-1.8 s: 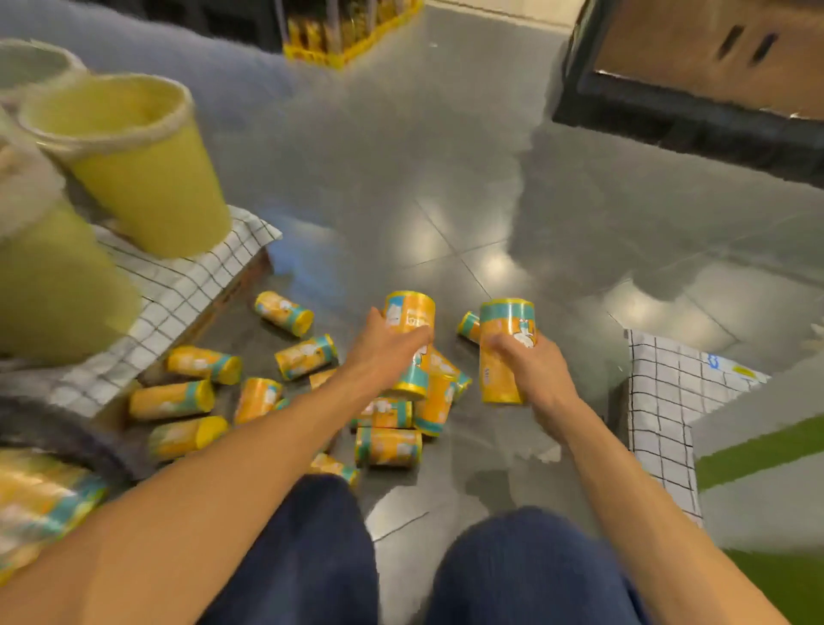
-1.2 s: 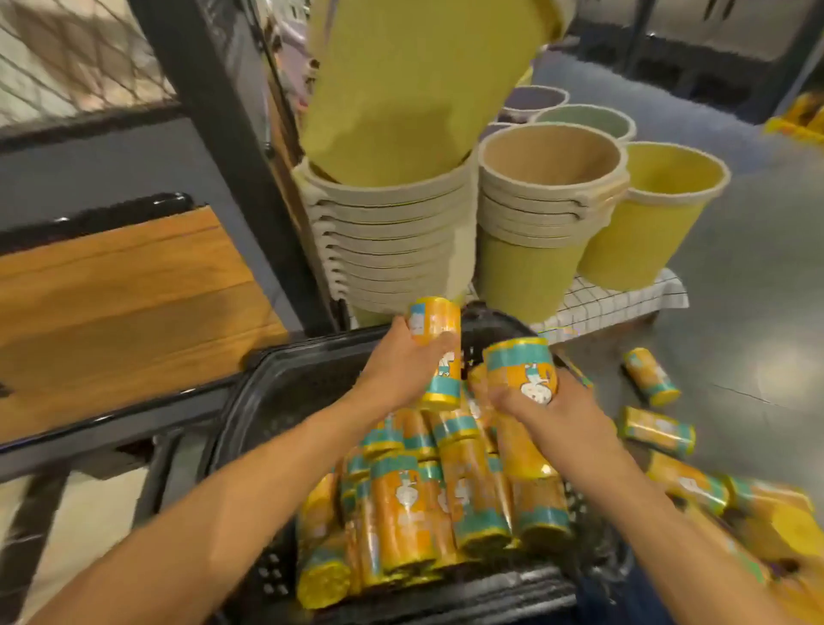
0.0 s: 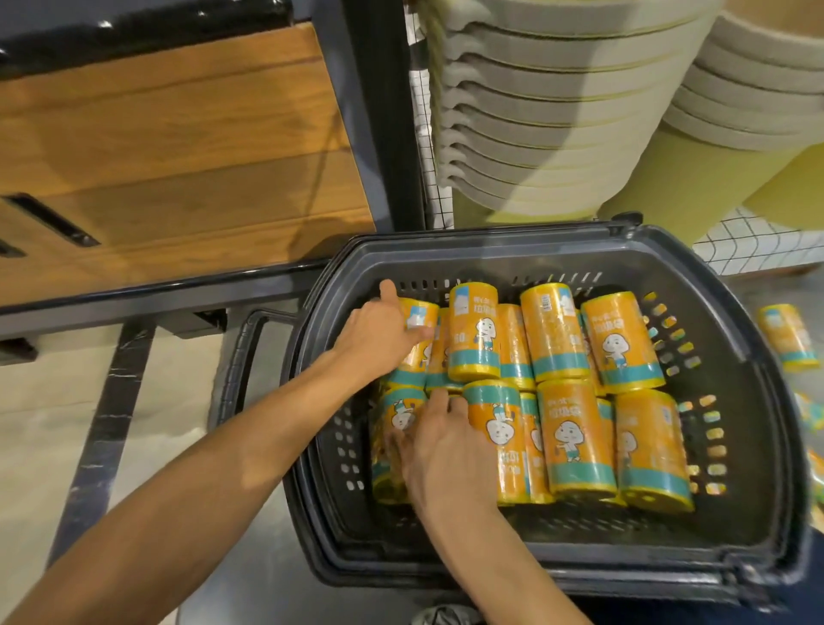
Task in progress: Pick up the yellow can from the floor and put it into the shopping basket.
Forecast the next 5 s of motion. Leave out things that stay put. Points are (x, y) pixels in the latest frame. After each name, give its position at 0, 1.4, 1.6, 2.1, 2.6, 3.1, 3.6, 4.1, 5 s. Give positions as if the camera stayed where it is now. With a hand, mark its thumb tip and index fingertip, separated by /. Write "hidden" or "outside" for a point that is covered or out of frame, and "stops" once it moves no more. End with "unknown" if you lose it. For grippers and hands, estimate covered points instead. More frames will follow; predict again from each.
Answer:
yellow can with teal band: (411, 341) hidden hidden hidden hidden hidden hidden (424, 382) hidden
yellow can with teal band: (404, 436) hidden hidden hidden hidden hidden hidden (420, 444) (420, 444)
yellow can with teal band: outside outside outside outside outside outside outside (470, 304) (435, 324)
yellow can with teal band: outside outside outside outside outside outside outside (548, 318) (443, 436)
left hand: (431, 327)/(394, 297) outside outside outside outside outside outside (508, 253)/(496, 267) (468, 288)/(404, 281)
right hand: (392, 420)/(430, 393) outside outside outside outside outside outside (531, 330)/(557, 322) (423, 413)/(470, 399)

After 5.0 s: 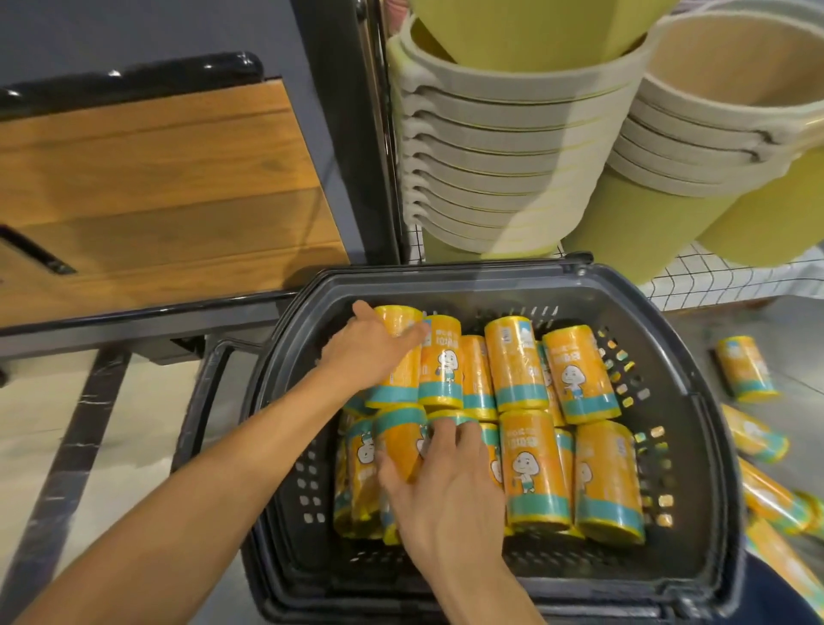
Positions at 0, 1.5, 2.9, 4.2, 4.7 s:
yellow can with teal band: (394, 356) (418, 344) stops
yellow can with teal band: (403, 466) hidden hidden hidden (440, 505)
yellow can with teal band: (767, 609) (767, 609) (755, 605) outside (548, 341)
yellow can with teal band: outside outside outside outside (602, 443)
left hand: (428, 321)/(371, 313) outside outside/(780, 598) outside/(802, 286) (584, 338)/(523, 311)
right hand: (376, 444)/(426, 430) outside outside outside (578, 420)/(625, 428)

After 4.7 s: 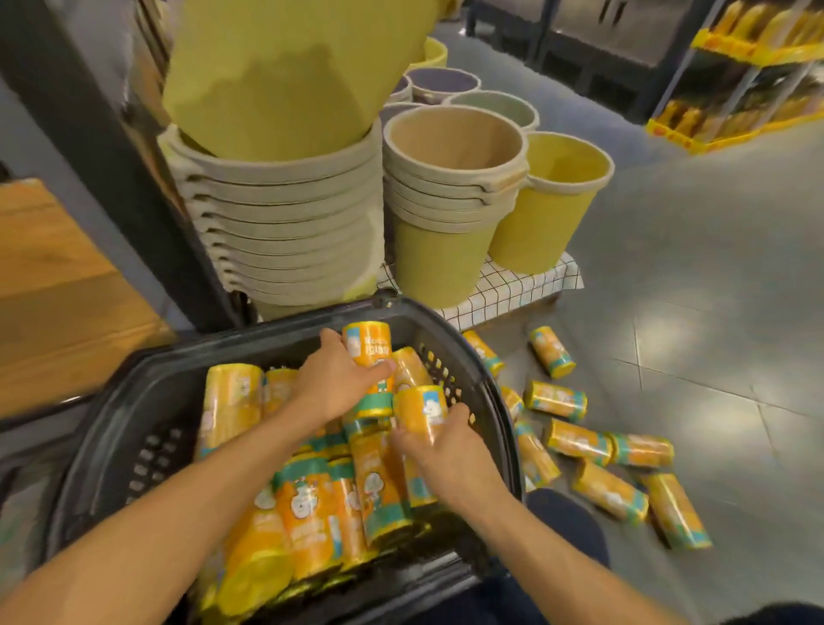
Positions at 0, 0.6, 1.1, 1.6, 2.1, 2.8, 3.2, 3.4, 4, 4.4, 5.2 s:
yellow can with teal band: (368, 369) (390, 373) (379, 367) stops
yellow can with teal band: (422, 442) (417, 460) (419, 467) stops
yellow can with teal band: (610, 491) (610, 491) (610, 491) (610, 491) (622, 494) (611, 474) (632, 345) (524, 303) (422, 355) (421, 344) (426, 346)
yellow can with teal band: (676, 510) (676, 510) (676, 510) (676, 510) (676, 510) (682, 505) (705, 401) (633, 356) (473, 426) (455, 438) (468, 450)
left hand: (394, 358)/(346, 348) (414, 359)/(356, 336) (459, 309)/(449, 308) (689, 396)/(657, 387) (672, 475)/(652, 463) (659, 478)/(622, 447) (689, 326)/(637, 328) (562, 275)/(542, 293) (446, 325)/(398, 309) (438, 310)/(387, 302) (493, 281)/(473, 286)
right hand: (394, 429)/(437, 423) (395, 443)/(443, 432) (520, 329)/(522, 332) (771, 409)/(767, 421) (722, 497)/(723, 504) (673, 492)/(697, 502) (689, 378)/(690, 396) (607, 336)/(628, 350) (442, 403)/(506, 383) (433, 418)/(489, 395) (517, 343)/(532, 355)

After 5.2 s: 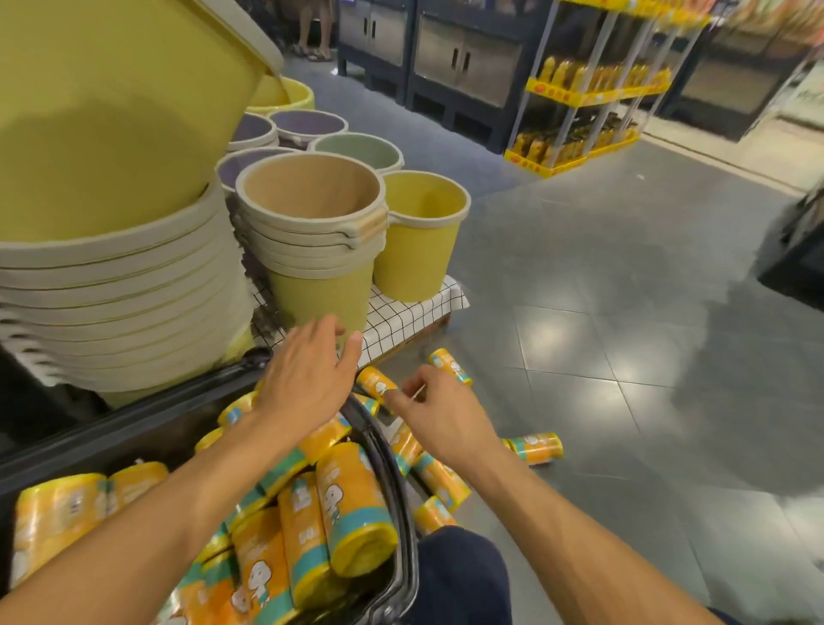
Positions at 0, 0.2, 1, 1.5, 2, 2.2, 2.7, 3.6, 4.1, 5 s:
yellow can with teal band: (440, 479) (440, 479) (440, 479) (447, 479) (448, 468) (445, 438) (415, 309) (181, 449) (190, 490) (225, 459)
yellow can with teal band: (534, 448) (534, 448) (534, 448) (527, 447) (516, 441) (518, 438) (455, 345) (243, 596) (229, 618) (209, 619)
left hand: (355, 332)/(339, 337) (438, 322)/(426, 330) (513, 382)/(497, 384) (459, 457)/(418, 452) (458, 452)/(405, 435) (461, 415)/(409, 409) (431, 288)/(391, 287) (208, 421)/(128, 429) (197, 459)/(141, 478) (393, 368)/(379, 352)
right hand: (386, 389)/(403, 397) (472, 333)/(479, 350) (568, 384)/(569, 391) (522, 449)/(528, 427) (513, 446)/(526, 432) (513, 443)/(528, 433) (447, 340)/(453, 333) (202, 579)/(227, 479) (213, 528)/(238, 512) (443, 360)/(440, 361)

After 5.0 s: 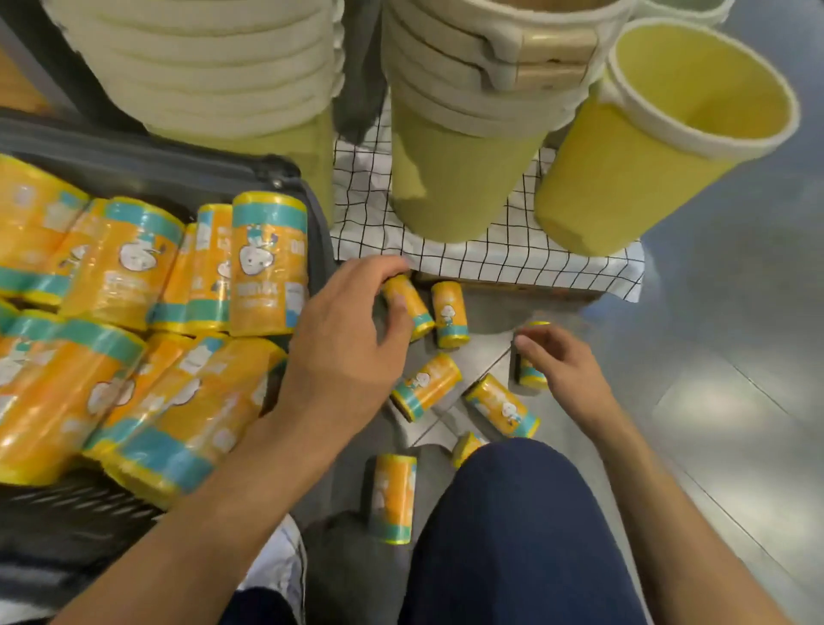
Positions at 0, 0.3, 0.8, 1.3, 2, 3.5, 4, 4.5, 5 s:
yellow can with teal band: (394, 497) (394, 497) (395, 497) (414, 430) (100, 96) hidden (81, 403) stops
yellow can with teal band: (469, 450) (469, 450) (481, 456) (487, 418) (326, 251) hidden hidden hidden hidden
left hand: (400, 298)/(404, 265) (443, 347)/(437, 318) (431, 485)/(374, 467) (441, 414)/(392, 396) (172, 54)/(19, 12) (159, 226)/(160, 201) (427, 330)/(418, 303) (385, 363)/(341, 344) (389, 377)/(342, 342)
right hand: (516, 341)/(515, 339) (492, 404)/(493, 400) (464, 468)/(484, 443) (465, 405)/(487, 397) (238, 220)/(258, 230) (237, 102)/(257, 157) (521, 310)/(519, 317) (500, 393)/(521, 381) (479, 414)/(508, 402)

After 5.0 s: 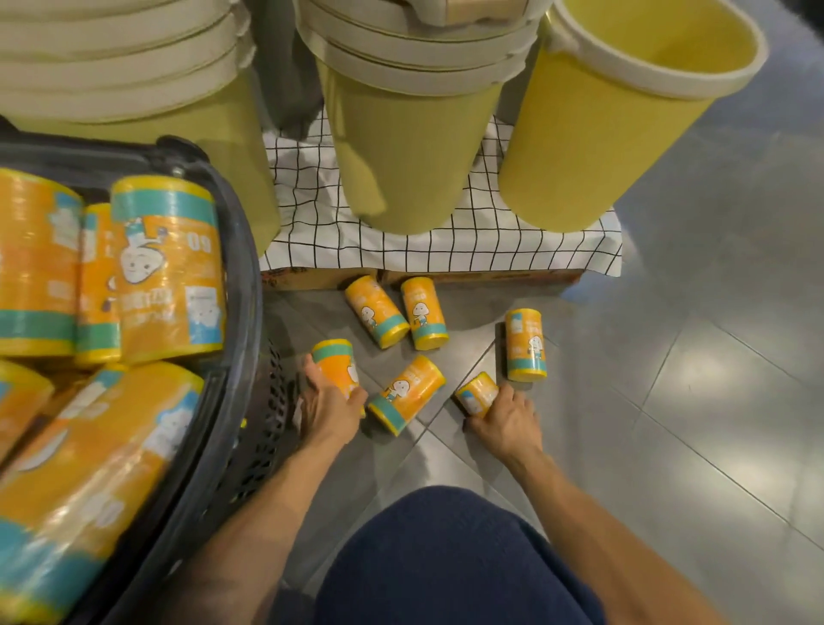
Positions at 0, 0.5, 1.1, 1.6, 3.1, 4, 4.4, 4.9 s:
yellow can with teal band: (336, 371) (390, 291) outside outside hidden hidden hidden outside
yellow can with teal band: (482, 398) (522, 311) outside outside outside stops
yellow can with teal band: (407, 394) (407, 394) (407, 394) (407, 394) (407, 394) (415, 398) (427, 356) (268, 157)
yellow can with teal band: (524, 344) (524, 344) (524, 344) (524, 344) (524, 344) (505, 358) (513, 366) (431, 156)
left hand: (362, 390)/(303, 357) (418, 300)/(336, 233) outside outside (419, 267)/(408, 250) (434, 403)/(399, 381) (445, 335)/(399, 329) (325, 104)/(222, 122)
right hand: (468, 418)/(497, 401) (495, 293)/(508, 292) (12, 74)/(98, 102) outside (505, 246)/(509, 253) (484, 366)/(519, 359) (489, 364)/(509, 367) (421, 145)/(420, 167)

